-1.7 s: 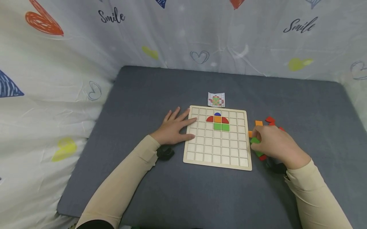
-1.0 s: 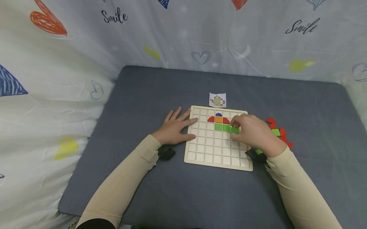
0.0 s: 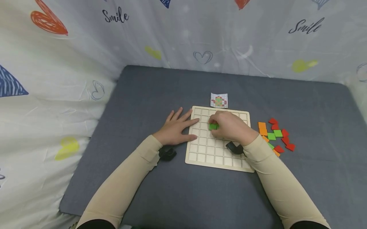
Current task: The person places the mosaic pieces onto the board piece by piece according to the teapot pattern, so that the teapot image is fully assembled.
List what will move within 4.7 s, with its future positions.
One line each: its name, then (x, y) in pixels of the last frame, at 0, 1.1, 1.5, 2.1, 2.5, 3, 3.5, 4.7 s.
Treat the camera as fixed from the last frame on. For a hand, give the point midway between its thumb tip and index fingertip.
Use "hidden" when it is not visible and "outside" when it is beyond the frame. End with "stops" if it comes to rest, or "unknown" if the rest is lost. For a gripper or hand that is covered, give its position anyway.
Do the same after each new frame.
orange square tile: (262, 125) (262, 125) (262, 125) (262, 125) (262, 125) (262, 125) (262, 125) (241, 130)
right hand: (211, 128) (209, 128) (210, 128) (224, 127) (242, 125) (257, 125) (259, 124) (243, 130)

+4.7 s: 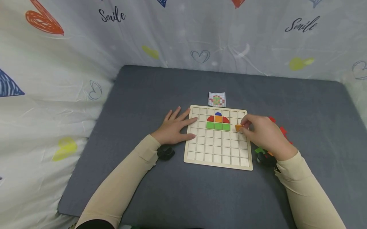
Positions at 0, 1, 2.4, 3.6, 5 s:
orange square tile: (239, 128) (226, 134) stops
green square tile: (259, 151) (259, 151) (259, 151) (257, 149) (244, 139)
right hand: (241, 128) (227, 134) (237, 133) (255, 150) (245, 140)

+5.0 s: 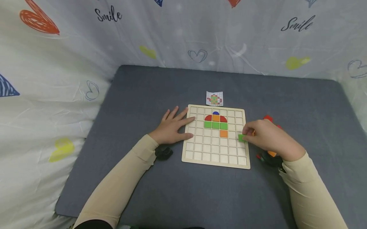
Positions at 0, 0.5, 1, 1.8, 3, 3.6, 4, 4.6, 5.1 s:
green square tile: (241, 137) (226, 131) (215, 132) stops
orange square tile: (259, 130) (259, 130) (259, 130) (259, 130) hidden hidden (258, 132) (249, 124) (227, 123)
right hand: (242, 139) (227, 132) (215, 132) (215, 134) (238, 124) (253, 128) (255, 131) (246, 125) (228, 124)

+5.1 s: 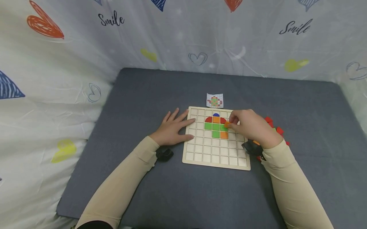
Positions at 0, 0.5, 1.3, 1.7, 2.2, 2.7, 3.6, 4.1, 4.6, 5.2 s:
orange square tile: (228, 125) (213, 129) (207, 133) stops
green square tile: (267, 135) (267, 135) (267, 135) (267, 135) (267, 135) (267, 135) (267, 135) (267, 135) (263, 136) (251, 133)
right hand: (228, 126) (212, 131) (206, 134) (206, 134) (206, 134) (219, 129) (257, 130) (265, 136) (261, 137) (250, 134)

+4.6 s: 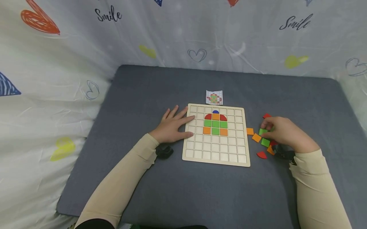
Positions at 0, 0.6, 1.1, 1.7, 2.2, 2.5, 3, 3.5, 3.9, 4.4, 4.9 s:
green square tile: (263, 132) (250, 130) (232, 134) (224, 140) stops
right hand: (260, 133) (250, 130) (232, 135) (223, 140) (223, 141) (217, 137) (203, 132) (205, 135) (207, 134) (228, 130) (254, 128)

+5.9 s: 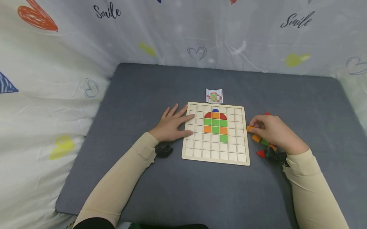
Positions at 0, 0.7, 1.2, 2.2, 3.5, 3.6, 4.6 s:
orange square tile: (251, 129) (232, 128) (216, 133) (215, 138) stops
right hand: (248, 130) (231, 127) (216, 134) (215, 139) (244, 131) (245, 132) (262, 142)

